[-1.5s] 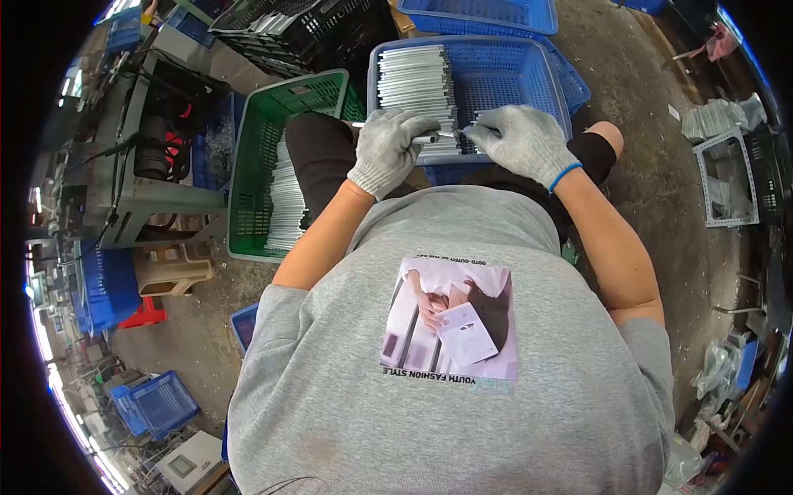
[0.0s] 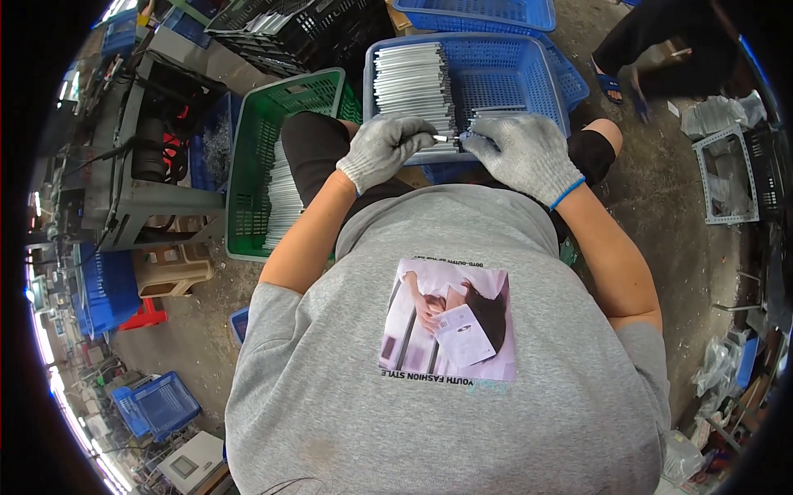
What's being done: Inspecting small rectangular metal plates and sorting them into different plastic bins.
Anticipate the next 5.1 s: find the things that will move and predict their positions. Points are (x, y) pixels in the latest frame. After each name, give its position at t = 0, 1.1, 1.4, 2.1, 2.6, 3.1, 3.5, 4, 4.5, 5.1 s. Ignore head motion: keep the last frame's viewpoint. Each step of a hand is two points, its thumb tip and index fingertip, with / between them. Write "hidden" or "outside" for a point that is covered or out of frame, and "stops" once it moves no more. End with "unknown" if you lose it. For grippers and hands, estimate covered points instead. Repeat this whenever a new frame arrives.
blue-handled deburring tool: (471, 137) (466, 134) (491, 115) (537, 94) (542, 103) (582, 105) (470, 136) (441, 144) (415, 126) (428, 140)
bundle of silver metal tubes: hidden hidden hidden (508, 151) (521, 156) (529, 140) (397, 81) (330, 114) (345, 100) (383, 78)
left hand: (424, 140)/(427, 134) (434, 134)/(432, 124) (433, 127)/(434, 118) (501, 149)/(494, 143) (529, 165)/(506, 161) (533, 155)/(527, 144) (397, 63)/(405, 59) (316, 101)/(321, 92) (342, 86)/(349, 75) (410, 83)/(408, 71)
right hand: (476, 142)/(485, 139) (467, 134)/(482, 146) (487, 119)/(496, 127) (539, 95)/(530, 102) (541, 101)/(531, 105) (591, 84)/(571, 82) (468, 144)/(469, 136) (443, 149)/(445, 140) (411, 95)/(391, 97) (428, 102)/(404, 98)

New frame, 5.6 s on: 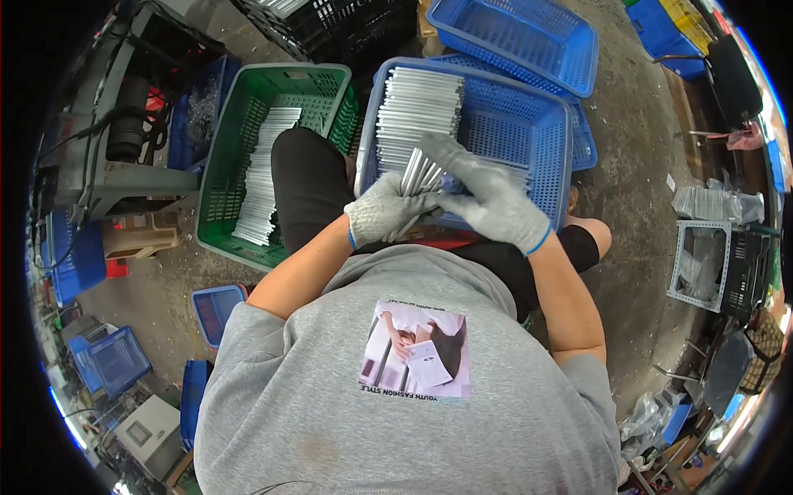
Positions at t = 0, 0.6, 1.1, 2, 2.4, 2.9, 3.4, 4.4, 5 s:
blue-handled deburring tool: (451, 188) (467, 173) (451, 184) (444, 182) (441, 185) (467, 183) (461, 194) (453, 199) (451, 197)
bundle of silver metal tubes: (419, 179) (393, 168) (393, 185) (388, 191) (387, 190) (411, 188) (398, 179) (390, 188) (393, 195)
left hand: (434, 203)/(437, 203) (387, 181)/(396, 172) (393, 191)/(402, 169) (383, 187)/(398, 167) (383, 188)/(397, 169) (395, 189)/(409, 178) (389, 190)/(400, 177) (388, 192)/(398, 180) (388, 198)/(407, 181)
right hand: (447, 184)/(439, 134) (470, 179)/(468, 171) (457, 181)/(464, 188) (457, 185)/(464, 192) (455, 184)/(460, 191) (471, 188)/(479, 197) (468, 198)/(472, 201) (461, 203)/(468, 206) (458, 202)/(467, 212)

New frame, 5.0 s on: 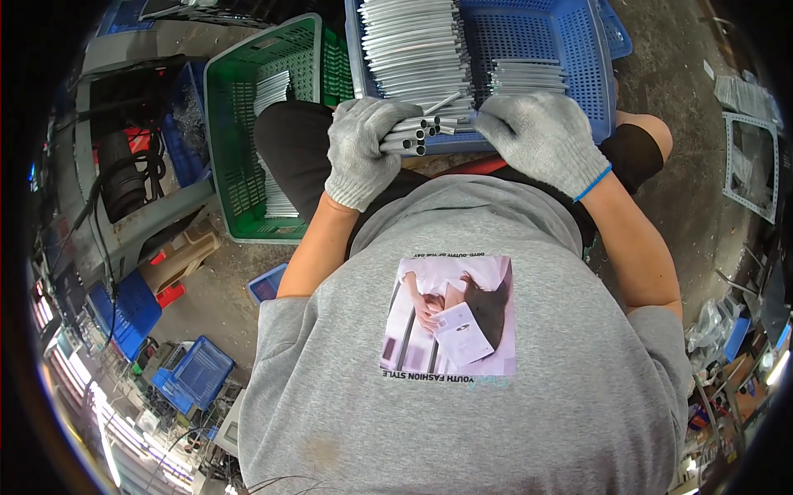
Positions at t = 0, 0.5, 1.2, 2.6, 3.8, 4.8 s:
blue-handled deburring tool: (477, 119) (473, 129) (494, 119) (478, 130) stops
bundle of silver metal tubes: (405, 135) (404, 134) (423, 111) (413, 128) (411, 122) (414, 135)
left hand: (402, 138)/(417, 114) (404, 134)/(417, 114) (408, 125)/(418, 110) (418, 128)/(421, 112) (420, 136)/(421, 123) (419, 137)/(431, 124)
right hand: (487, 124)/(500, 132) (482, 127)/(494, 132) (505, 123)/(514, 124) (490, 127)/(504, 135) (489, 126)/(502, 128) (482, 132)/(496, 135)

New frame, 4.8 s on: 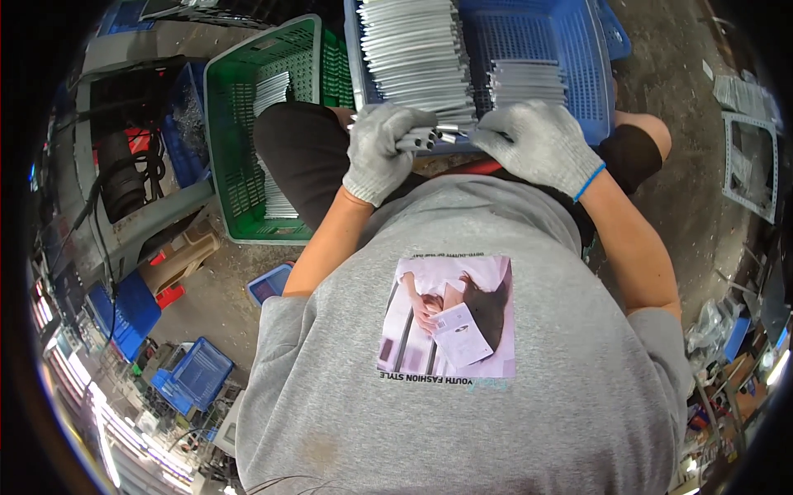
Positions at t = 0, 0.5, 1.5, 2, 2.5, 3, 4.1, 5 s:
blue-handled deburring tool: (475, 131) (521, 136) hidden hidden hidden hidden (505, 107) (489, 127)
bundle of silver metal tubes: (415, 137) (455, 121) (502, 102) (305, 78) (343, 211) (363, 207) (383, 98) (422, 128)
green plastic crate of tubes: (271, 130) (271, 130) (271, 130) (271, 130) (284, 140) (291, 156) (268, 158) (268, 158)
left hand: (420, 140)/(433, 127) (438, 129)/(441, 123) (488, 112)/(484, 96) (317, 101)/(307, 92) (347, 222)/(345, 218) (369, 224)/(366, 221) (391, 115)/(393, 99) (412, 131)/(429, 111)
right hand: (483, 135)/(496, 138) (522, 143)/(526, 136) (535, 154)/(543, 147) (536, 150)/(540, 142) (535, 144)/(540, 138) (542, 143)/(547, 136) (521, 118)/(522, 101) (502, 128)/(517, 132)

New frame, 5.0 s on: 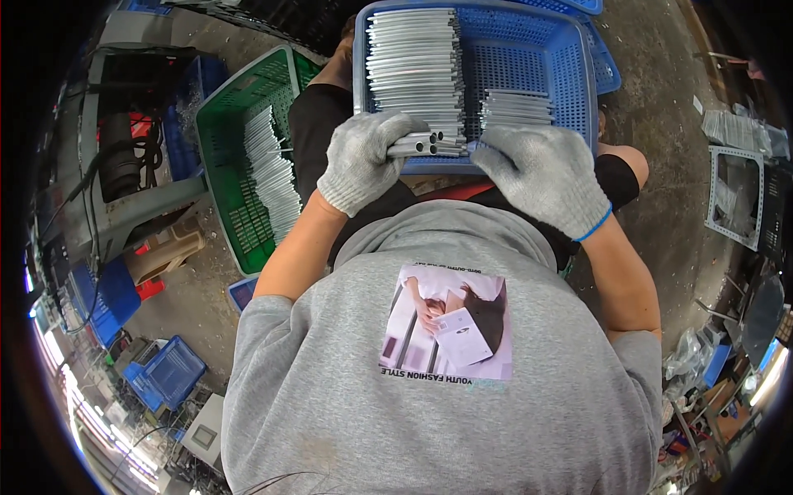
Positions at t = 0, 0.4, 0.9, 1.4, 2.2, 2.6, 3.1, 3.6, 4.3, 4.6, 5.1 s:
blue-handled deburring tool: (475, 147) (473, 149) (480, 139) (491, 145) (478, 151) (473, 149) (472, 151) (486, 137) (473, 150) (477, 147) (474, 159)
bundle of silver metal tubes: (413, 145) (413, 147) (418, 138) (431, 135) (423, 151) (419, 159) (418, 160) (426, 134) (423, 149) stops
left hand: (403, 147)/(420, 130) (404, 151)/(422, 136) (410, 140)/(423, 125) (416, 139)/(427, 126) (415, 153)/(439, 143) (430, 159)/(440, 143) (434, 161)/(438, 142) (417, 136)/(429, 123) (425, 147)/(436, 128) (434, 155)/(445, 134) (435, 155)/(442, 131)

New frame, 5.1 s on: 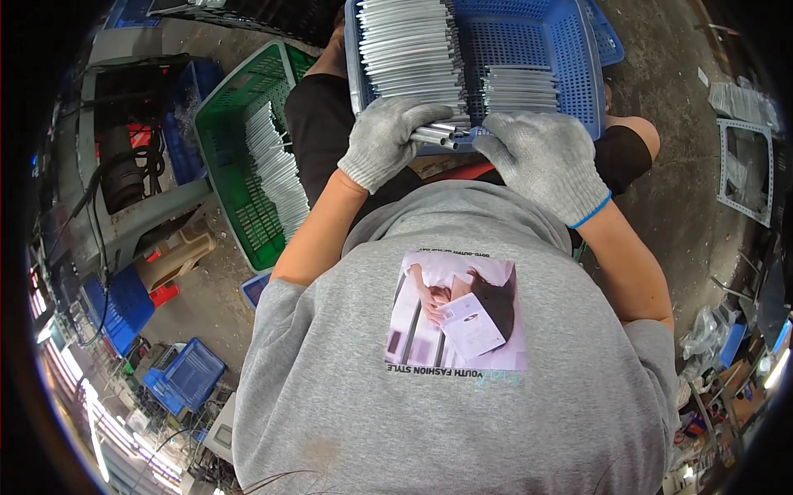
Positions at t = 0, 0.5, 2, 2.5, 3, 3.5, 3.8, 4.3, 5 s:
blue-handled deburring tool: (478, 135) (476, 128) (493, 116) (487, 120) (478, 123) (474, 132) (472, 123) (488, 117) (493, 131)
bundle of silver metal tubes: (429, 135) (423, 142) (440, 118) (423, 120) (424, 130) (425, 138) (422, 138) (430, 120) (429, 121)
left hand: (438, 134)/(443, 109) (438, 132)/(440, 114) (428, 116)/(439, 104) (412, 131)/(431, 109) (419, 137)/(443, 119) (437, 135)/(442, 118) (437, 136)/(439, 117) (422, 121)/(430, 110) (417, 125)/(427, 110)
right hand: (493, 137)/(509, 143) (490, 135)/(505, 143) (499, 122)/(506, 115) (497, 127)/(502, 124) (487, 128)/(501, 135) (484, 131)/(496, 138) (486, 126)/(492, 131) (496, 123)/(501, 125) (499, 136)/(507, 137)

